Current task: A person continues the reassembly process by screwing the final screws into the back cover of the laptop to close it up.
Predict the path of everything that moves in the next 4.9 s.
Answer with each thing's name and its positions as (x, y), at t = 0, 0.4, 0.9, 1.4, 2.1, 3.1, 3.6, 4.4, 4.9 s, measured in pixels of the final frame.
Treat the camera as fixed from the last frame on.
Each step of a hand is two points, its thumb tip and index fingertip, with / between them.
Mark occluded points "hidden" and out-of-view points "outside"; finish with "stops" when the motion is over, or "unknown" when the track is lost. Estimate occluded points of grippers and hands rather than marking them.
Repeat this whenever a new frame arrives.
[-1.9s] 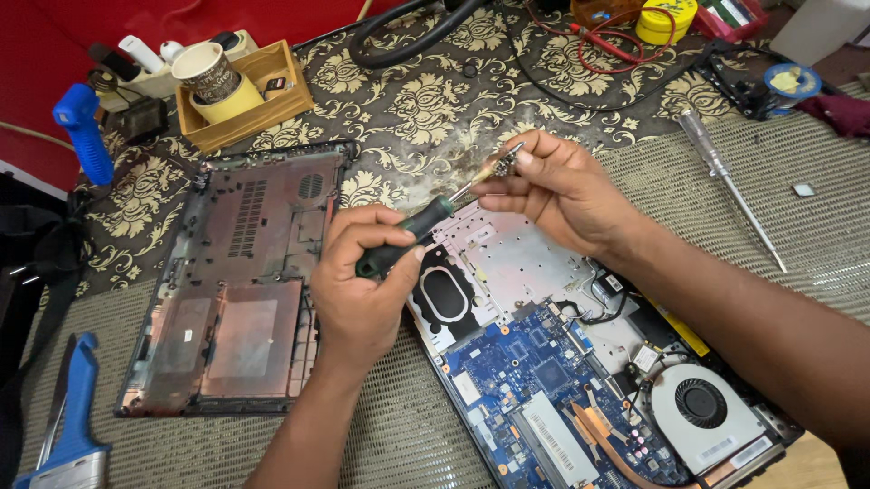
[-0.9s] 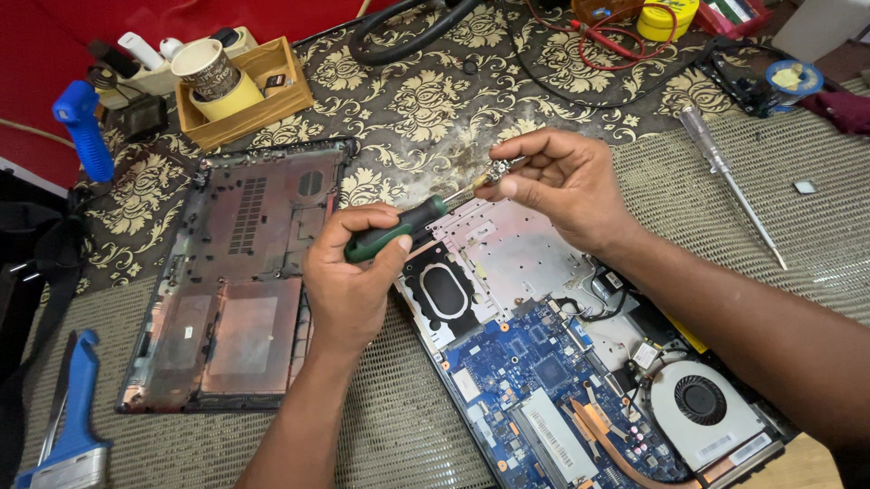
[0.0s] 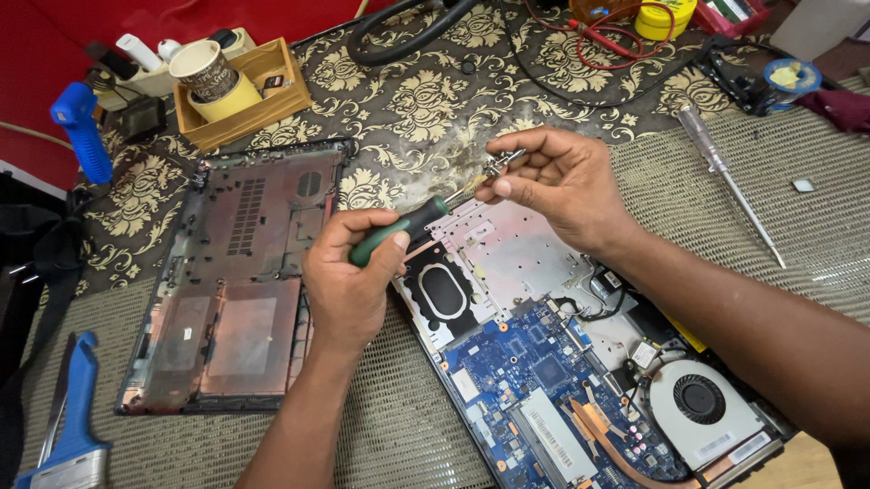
left hand: (403, 242)/(391, 225) (400, 243)/(396, 229) (397, 239)/(413, 235) (404, 241)/(417, 237) (410, 255)/(409, 232) (408, 255)/(407, 233) (416, 250)/(425, 234) (377, 228)/(377, 233) (430, 248)/(420, 224)
right hand: (495, 198)/(492, 155) (499, 192)/(493, 158) (501, 190)/(499, 160) (494, 174)/(493, 176) (535, 136)/(523, 127) (525, 148)/(514, 141) (531, 141)/(527, 135) (526, 145)/(518, 146) (528, 144)/(528, 140)

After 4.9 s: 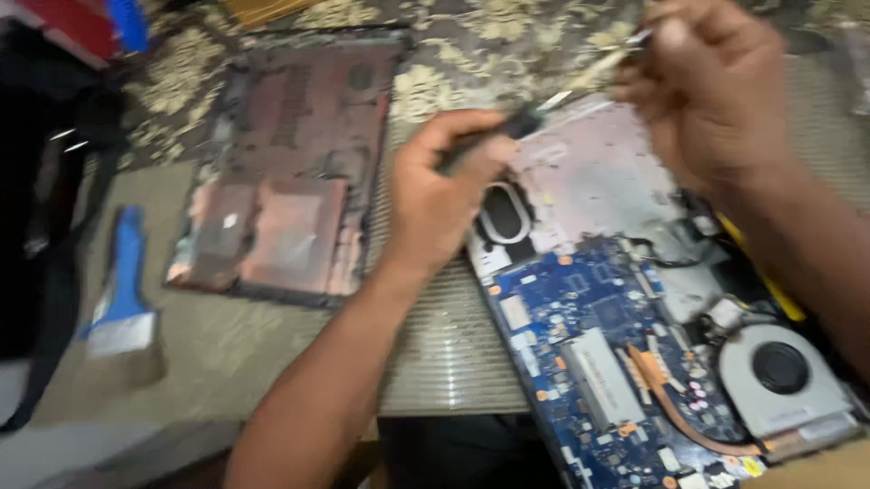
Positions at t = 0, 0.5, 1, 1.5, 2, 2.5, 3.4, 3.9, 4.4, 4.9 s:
green-handled screwdriver: (519, 124) (447, 216) (368, 378) (401, 350) (382, 376) stops
black laptop back cover: (288, 166) (288, 166) (288, 166) (288, 166) (291, 172) (248, 135) (457, 164) (751, 245) (641, 333) (645, 224)
left hand: (511, 154)/(499, 126) (460, 250)/(452, 199) (386, 383)/(366, 354) (382, 367)/(361, 339) (354, 335)/(337, 282) (313, 230)/(307, 218) (148, 284)/(123, 260) outside/(489, 424) (498, 222)/(410, 59) (514, 433)/(464, 416)
right hand: (656, 37)/(655, 33) (593, 52)/(599, 60) (628, 60)/(617, 31) (594, 134)/(589, 126) (574, 177)/(561, 180) outside outside outside outside (820, 161)/(778, 134)

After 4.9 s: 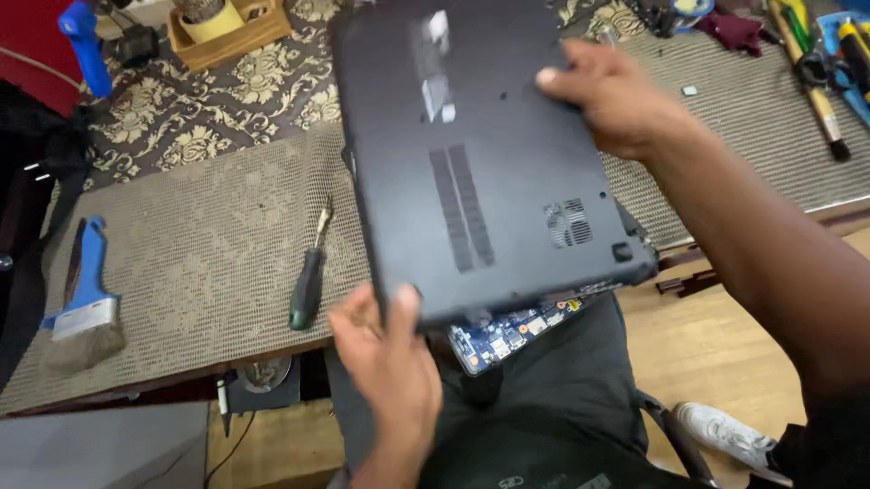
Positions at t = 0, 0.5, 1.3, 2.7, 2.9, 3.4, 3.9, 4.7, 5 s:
green-handled screwdriver: (313, 264) (313, 264) (313, 264) (286, 250) (255, 238) (251, 250) stops
black laptop back cover: (483, 156) (500, 212) (505, 188) (462, 233) stops
laptop body: (517, 330) (517, 330) (501, 195) (462, 233) stops
left hand: (402, 300)/(370, 302) (474, 344)/(413, 296) (366, 308)/(343, 234) (288, 264)/(280, 229) (257, 256)/(252, 226) (437, 369)/(401, 321) (408, 358)/(394, 318) (381, 361)/(338, 331) (379, 356)/(314, 328)
right hand: (541, 83)/(526, 76) (531, 134)/(539, 109) (622, 169)/(604, 170) (558, 301)/(561, 284) (554, 331)/(551, 314) (635, 235)/(625, 203) (632, 230)/(622, 198) (595, 159)/(591, 144) (557, 160)/(563, 142)

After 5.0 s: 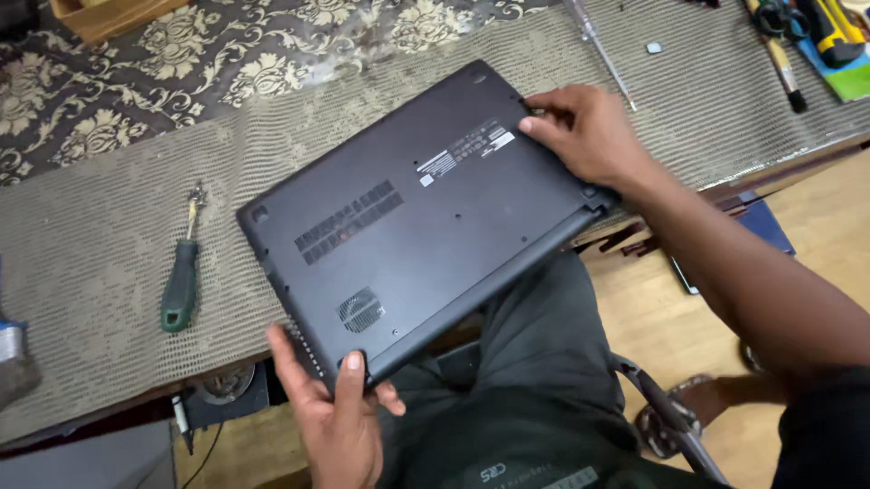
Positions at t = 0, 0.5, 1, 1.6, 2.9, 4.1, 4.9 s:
black laptop back cover: (424, 220) (412, 207) (411, 210) (431, 205) (422, 197) (389, 163) (367, 154)
laptop body: (424, 220) (412, 207) (411, 210) (431, 205) (422, 197) (396, 174) (374, 166)
left hand: (351, 364)/(274, 340) (335, 336)/(262, 302) (328, 346)/(270, 315) (204, 397)/(147, 349) (374, 255)/(337, 202) (276, 330)/(238, 291) (276, 254)/(224, 236)
right hand: (524, 131)/(528, 112) (523, 117)/(528, 99) (496, 152)/(495, 79) (488, 161)/(483, 105) (430, 282)/(389, 207) (457, 237)/(375, 166) (418, 213)/(402, 136)

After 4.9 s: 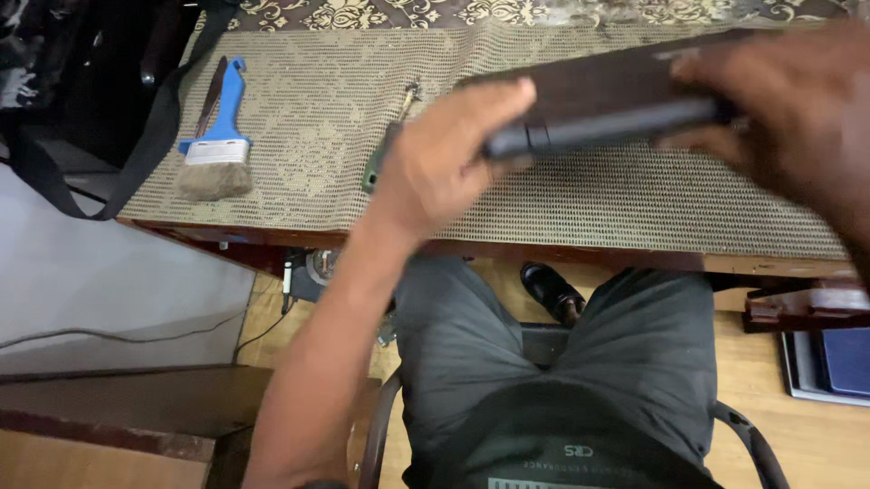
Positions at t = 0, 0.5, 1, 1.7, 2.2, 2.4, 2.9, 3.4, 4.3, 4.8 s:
black laptop back cover: (618, 92) (711, 211) (722, 200) (637, 178) (629, 181) (627, 182) (613, 176) (613, 176) (616, 176) (615, 160)
laptop body: (618, 106) (711, 211) (722, 200) (637, 178) (629, 181) (627, 182) (613, 176) (613, 176) (616, 176) (615, 160)
left hand: (534, 142)/(527, 101) (678, 362)/(718, 359) (561, 251)/(538, 199) (522, 312)/(482, 248) (481, 284)/(463, 248) (466, 264)/(452, 240) (469, 263)/(448, 233) (465, 265)/(447, 231) (460, 265)/(455, 237) (488, 274)/(476, 236)
right hand: (652, 163)/(682, 81) (769, 300)/(855, 295) (741, 342)/(776, 256) (720, 370)/(724, 295) (701, 358)/(663, 316) (727, 347)/(654, 317) (707, 348)/(650, 335) (720, 350)/(654, 324) (688, 360)/(637, 349) (771, 316)/(694, 305)

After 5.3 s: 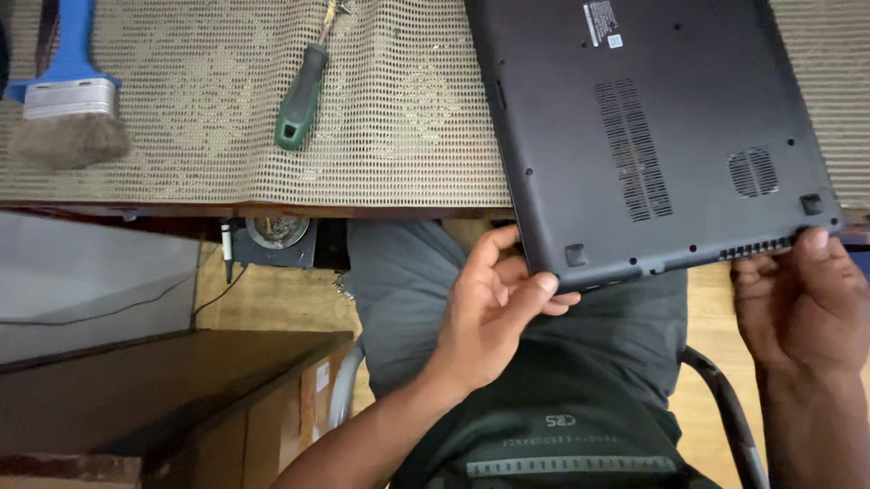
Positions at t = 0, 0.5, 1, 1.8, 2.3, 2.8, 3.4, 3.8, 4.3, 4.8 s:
green-handled screwdriver: (313, 62) (313, 62) (313, 62) (312, 66) (366, 164) (488, 296) (576, 286) (614, 281) (680, 269) (763, 255)
black laptop back cover: (642, 82) (648, 79) (675, 80) (666, 84) (676, 89) (680, 88) (677, 92) (690, 91) (680, 87) (698, 92)
laptop body: (642, 82) (648, 79) (675, 80) (666, 84) (676, 89) (680, 88) (677, 92) (690, 91) (680, 87) (698, 92)
left hand: (551, 288)/(537, 243) (592, 302)/(543, 229) (639, 309)/(569, 210) (327, 109)/(278, 88) (335, 209)/(330, 171) (451, 328)/(419, 279) (545, 322)/(526, 246) (595, 313)/(595, 216) (819, 270)/outside (840, 340)/outside
right hand: (810, 237)/(795, 217) (656, 258)/(624, 263) (638, 289)/(630, 275) (633, 285)/(608, 297) (645, 284)/(629, 330) (642, 279)/(594, 304) (634, 280)/(673, 336) (632, 281)/(599, 294) (622, 291)/(616, 294) (632, 273)/(596, 287)

